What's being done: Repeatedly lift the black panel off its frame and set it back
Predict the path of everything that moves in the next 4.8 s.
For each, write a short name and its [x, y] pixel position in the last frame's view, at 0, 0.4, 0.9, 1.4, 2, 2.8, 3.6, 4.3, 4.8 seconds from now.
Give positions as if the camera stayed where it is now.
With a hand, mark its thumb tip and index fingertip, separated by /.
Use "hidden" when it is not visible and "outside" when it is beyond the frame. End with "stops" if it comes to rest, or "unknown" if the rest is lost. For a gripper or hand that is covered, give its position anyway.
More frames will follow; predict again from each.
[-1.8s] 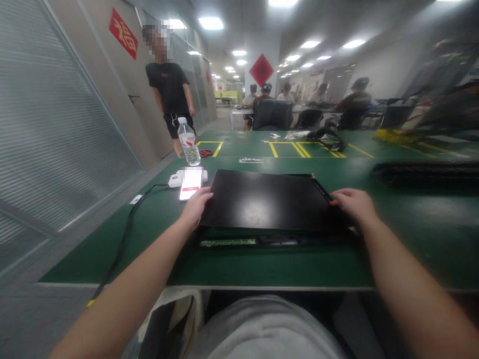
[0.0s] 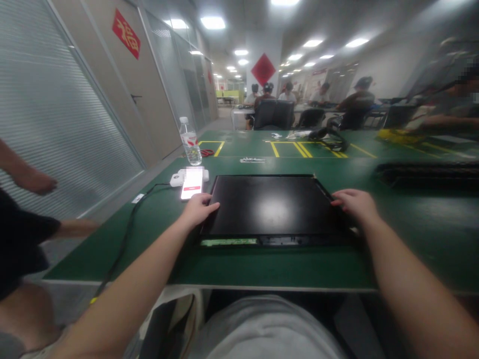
left hand: [222, 204]/[214, 208] [221, 205]/[215, 208] [220, 205]/[215, 203] [220, 205]/[215, 202] [220, 205]/[218, 204] [211, 208]/[221, 203] [211, 206]/[220, 204] [225, 210]/[216, 202] [225, 210]/[216, 202]

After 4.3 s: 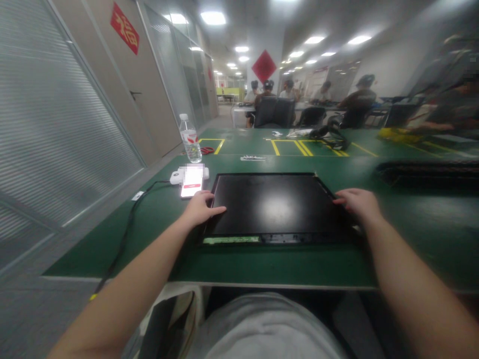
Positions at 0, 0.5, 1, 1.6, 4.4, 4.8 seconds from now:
left hand: [225, 208]/[216, 200] [225, 208]/[216, 200] [227, 213]/[222, 194] [224, 234]/[236, 208] [215, 190]/[213, 183] [222, 194]/[216, 185]
right hand: [339, 195]/[335, 196] [339, 194]/[335, 196] [338, 195]/[335, 195] [325, 200]/[319, 197] [332, 198]/[328, 196] [332, 199]/[328, 195]

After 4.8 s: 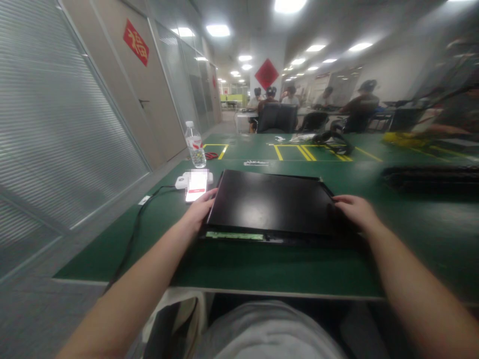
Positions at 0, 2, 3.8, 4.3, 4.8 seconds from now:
flat black panel: [275, 201] [280, 190] hidden hidden [340, 175]
left hand: [225, 199]/[220, 189] [213, 190]/[216, 178] [229, 212]/[231, 207] [229, 210]/[231, 205] [228, 202]/[227, 194]
right hand: [336, 204]/[332, 200] [347, 188]/[333, 194] unknown

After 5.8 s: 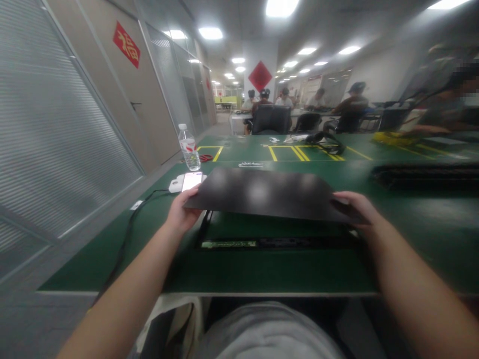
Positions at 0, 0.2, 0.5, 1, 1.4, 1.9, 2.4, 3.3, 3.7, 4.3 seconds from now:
flat black panel: [266, 193] [262, 192] [259, 192] [261, 195] [264, 198] [266, 199] [269, 201] stops
left hand: [199, 191]/[204, 183] [198, 191]/[205, 179] [199, 193]/[206, 179] [200, 196]/[206, 183] [211, 195]/[207, 192] [215, 199]/[209, 193] [218, 201]/[213, 195] [221, 203]/[215, 198] stops
right hand: [333, 196]/[330, 190] [333, 196]/[325, 192] [336, 193]/[333, 184] [334, 195]/[330, 187] [333, 195]/[330, 188] [337, 191]/[332, 188] [343, 189]/[334, 189] [337, 191]/[332, 192] [333, 193]/[331, 195] [333, 196]/[330, 196]

